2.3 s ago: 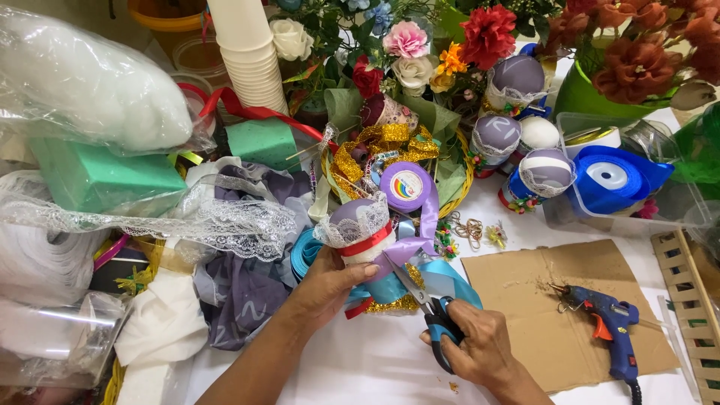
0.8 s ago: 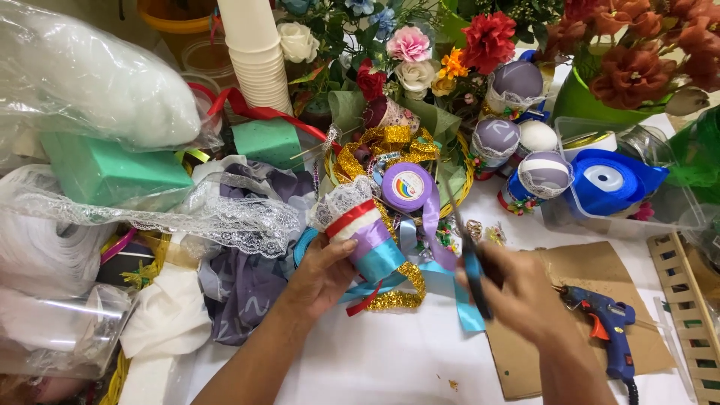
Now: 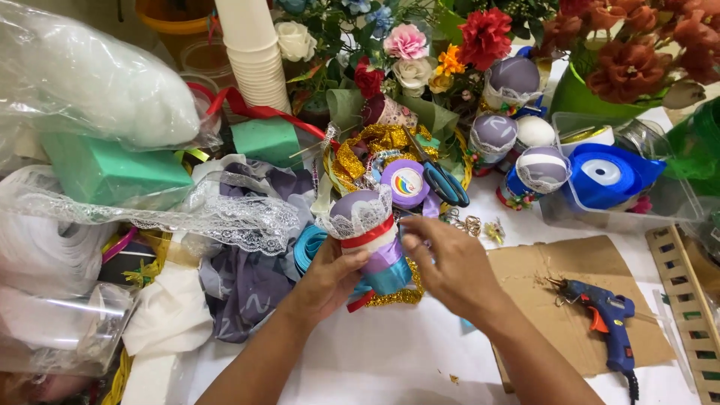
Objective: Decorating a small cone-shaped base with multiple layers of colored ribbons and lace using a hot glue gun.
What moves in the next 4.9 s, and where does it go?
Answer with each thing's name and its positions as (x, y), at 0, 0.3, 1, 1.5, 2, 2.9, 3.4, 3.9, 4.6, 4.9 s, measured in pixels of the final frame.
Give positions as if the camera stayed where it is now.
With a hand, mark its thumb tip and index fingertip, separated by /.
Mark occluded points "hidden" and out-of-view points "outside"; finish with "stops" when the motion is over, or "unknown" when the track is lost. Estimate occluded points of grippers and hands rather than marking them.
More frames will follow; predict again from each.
cup decorated with ribbons and lace: (371, 243) (372, 241) (376, 246) (388, 253) (393, 258) (404, 263) (407, 266) (405, 267) stops
blue hot glue gun: (606, 312) (606, 312) (606, 312) (606, 312) (606, 312) (631, 315) (522, 333) (496, 322) stops
left hand: (372, 253)/(368, 212) (387, 262)/(374, 212) (392, 267)/(358, 205) (404, 284)/(389, 223) (387, 271)/(390, 237) (400, 282)/(408, 239) stops
right hand: (408, 234)/(402, 224) (396, 259)/(400, 239) (405, 255)/(403, 260) (411, 273)/(414, 259) (545, 304)/(543, 288) (624, 341)/(646, 323) (509, 347)/(514, 346) (486, 336)/(486, 333) (484, 331)/(501, 351) (483, 335)/(504, 359)

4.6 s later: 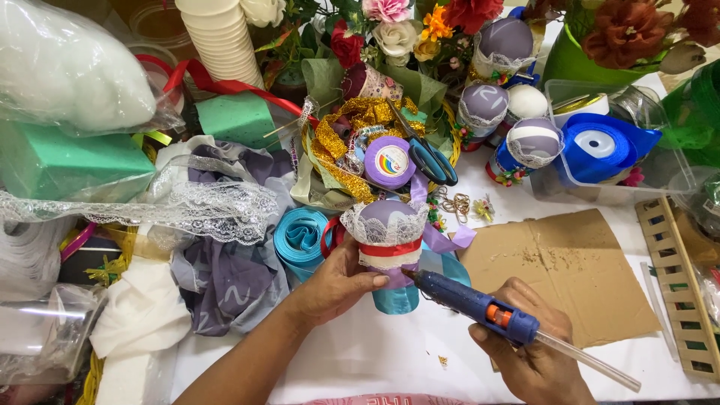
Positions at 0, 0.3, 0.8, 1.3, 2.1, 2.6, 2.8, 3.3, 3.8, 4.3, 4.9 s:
cup decorated with ribbons and lace: (389, 253) (386, 250) (387, 249) (385, 247) (384, 249) (364, 234) (359, 225) (366, 238) (359, 237) stops
blue hot glue gun: (484, 308) (482, 311) (481, 305) (477, 307) (476, 297) (612, 268) (595, 272) (589, 276) stops
left hand: (385, 279)/(391, 223) (382, 276)/(389, 220) (383, 275)/(387, 219) (382, 273)/(384, 219) (382, 274)/(381, 219) (367, 261)/(368, 212) (377, 259)/(371, 216) (369, 260)/(366, 206) (364, 260)/(360, 206) (364, 260)/(353, 197) (371, 266)/(323, 185)
right hand: (474, 319)/(491, 338) (473, 323)/(494, 347) (471, 319)/(489, 330) (468, 321)/(469, 317) (468, 310)/(488, 322) (608, 282)/(601, 278) (597, 285)/(592, 284) (525, 315)/(523, 305) (489, 314)/(487, 308) (407, 261)/(413, 257) (379, 258)/(391, 254)

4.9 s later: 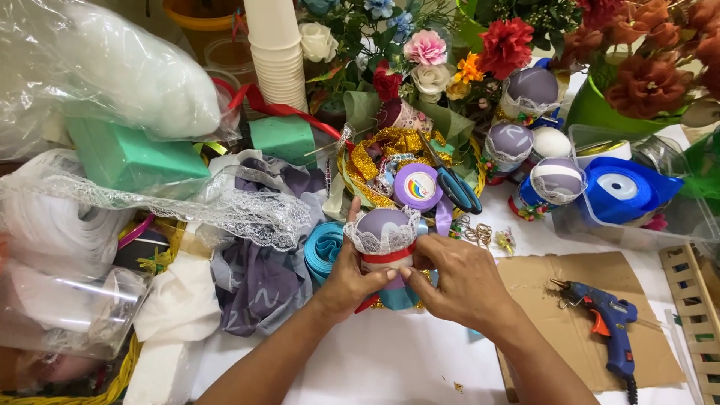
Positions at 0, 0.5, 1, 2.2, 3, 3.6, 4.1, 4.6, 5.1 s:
cup decorated with ribbons and lace: (386, 252) (384, 246) (361, 231) (353, 286) (314, 265) (364, 252) (376, 256) (374, 252) (362, 256)
gold glitter ribbon: (412, 306) (412, 306) (412, 306) (423, 282) (588, 256) (407, 275) (389, 264) (387, 264) (376, 264)
left hand: (398, 279)/(358, 202) (383, 261)/(350, 198) (349, 238)/(351, 186) (340, 283)/(341, 252) (286, 266)/(300, 238) (344, 245)/(353, 219) (366, 254)/(367, 222) (379, 265)/(366, 221) (355, 255)/(354, 223)
right hand: (407, 272)/(418, 270) (411, 273)/(415, 269) (497, 235)/(498, 233) (424, 291)/(420, 284) (693, 288)/(651, 266) (416, 270)/(428, 282) (395, 260)/(400, 269) (399, 261)/(411, 270) (399, 259)/(419, 269)

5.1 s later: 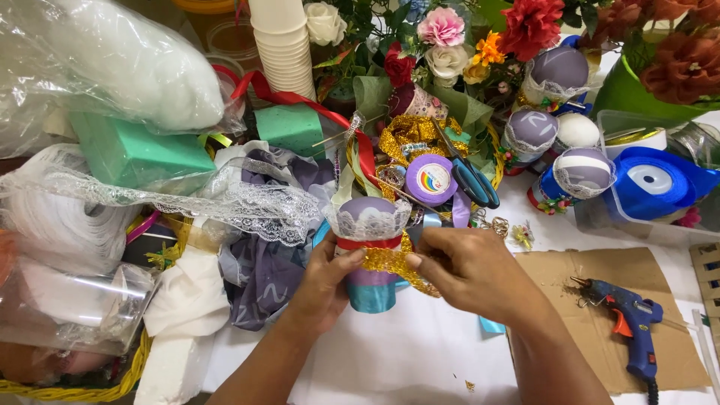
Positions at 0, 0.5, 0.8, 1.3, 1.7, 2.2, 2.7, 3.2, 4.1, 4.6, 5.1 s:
cup decorated with ribbons and lace: (370, 252) (364, 263) (362, 263) (370, 251) (370, 248) (373, 237) (370, 235) (363, 235) (348, 229) (358, 237) (358, 233)
gold glitter ribbon: (385, 260) (368, 263) (363, 264) (367, 255) (368, 254) (370, 252) (365, 244) (364, 241) (364, 239) (360, 241) (356, 240)
left hand: (364, 252)/(363, 217) (337, 252)/(363, 229) (330, 249)/(362, 228) (337, 237)/(362, 217) (333, 236)/(355, 208) (338, 232)/(337, 217) (375, 266)/(344, 218) (353, 252)/(343, 218) (349, 247)/(324, 208) (343, 248)/(349, 212) (356, 248)/(350, 211)
right hand: (409, 258)/(431, 268) (400, 256)/(419, 262) (394, 251)/(404, 261) (390, 250)/(397, 247) (392, 250)/(404, 249) (383, 255)/(404, 250) (379, 252)/(400, 249) (400, 239)/(408, 249) (410, 241)/(409, 243) (396, 230)/(391, 239) (389, 241)/(388, 248)

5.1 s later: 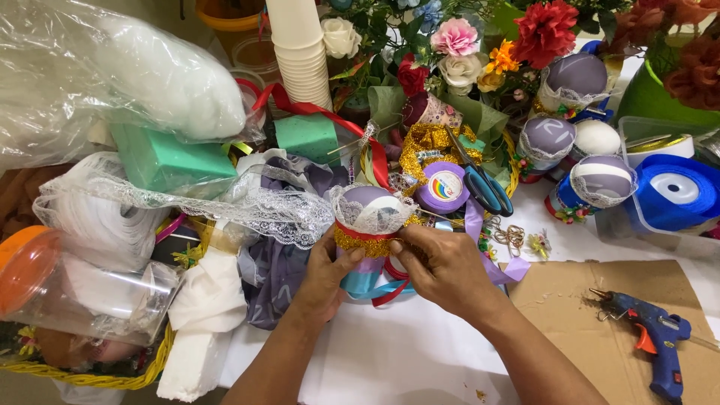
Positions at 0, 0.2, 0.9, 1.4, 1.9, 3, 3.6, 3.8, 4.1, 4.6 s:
cup decorated with ribbons and lace: (367, 236) (362, 237) (346, 255) (348, 265) (355, 265) (445, 239) (449, 251) (428, 240) (343, 172) (357, 180)
gold glitter ribbon: (364, 243) (362, 245) (354, 270) (351, 287) (352, 293) (427, 247) (436, 260) (426, 246) (345, 182) (356, 189)
left hand: (364, 251)/(360, 215) (353, 243)/(361, 217) (326, 253)/(351, 238) (341, 264)/(370, 243) (345, 269)/(377, 240) (455, 268)/(418, 216) (441, 266)/(424, 228) (414, 240)/(401, 212) (334, 189)/(314, 170) (347, 197)/(327, 171)
right hand: (396, 244)/(395, 251) (394, 248)/(394, 254) (400, 263)/(414, 266) (394, 262)/(404, 265) (399, 252)/(411, 256) (451, 257)/(493, 201) (457, 267)/(497, 207) (463, 265)/(500, 208) (455, 263)/(488, 210) (454, 261)/(480, 214)

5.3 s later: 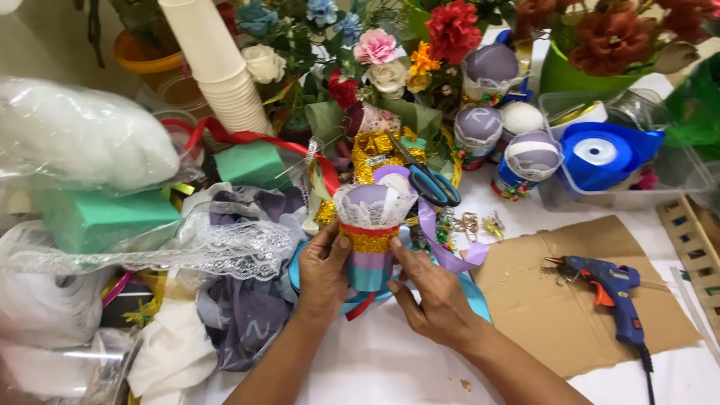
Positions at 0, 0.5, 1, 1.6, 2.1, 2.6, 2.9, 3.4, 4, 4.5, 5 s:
cup decorated with ribbons and lace: (369, 235) (353, 221) (356, 224) (369, 235) (371, 232) (372, 233) (373, 238) (386, 239) (389, 245) (346, 234) (296, 246)
gold glitter ribbon: (369, 241) (354, 230) (358, 234) (369, 243) (371, 240) (371, 240) (373, 244) (386, 252) (387, 247) (345, 228) (296, 248)
left hand: (346, 238)/(347, 214) (342, 234)/(325, 210) (349, 240)/(327, 212) (358, 247)/(339, 218) (362, 247)/(342, 218) (360, 246)/(336, 216) (363, 251)/(336, 218) (389, 263)/(349, 227) (401, 276)/(350, 215) (321, 254)/(316, 199) (264, 254)/(285, 231)
right hand: (390, 282)/(397, 243) (395, 279)/(404, 235) (393, 279)/(399, 237) (390, 282)/(397, 240) (395, 279)/(401, 238) (396, 277)/(402, 237) (399, 282)/(404, 240) (408, 282)/(423, 228) (420, 266)/(422, 226) (411, 268)/(412, 240) (395, 260)/(384, 247)

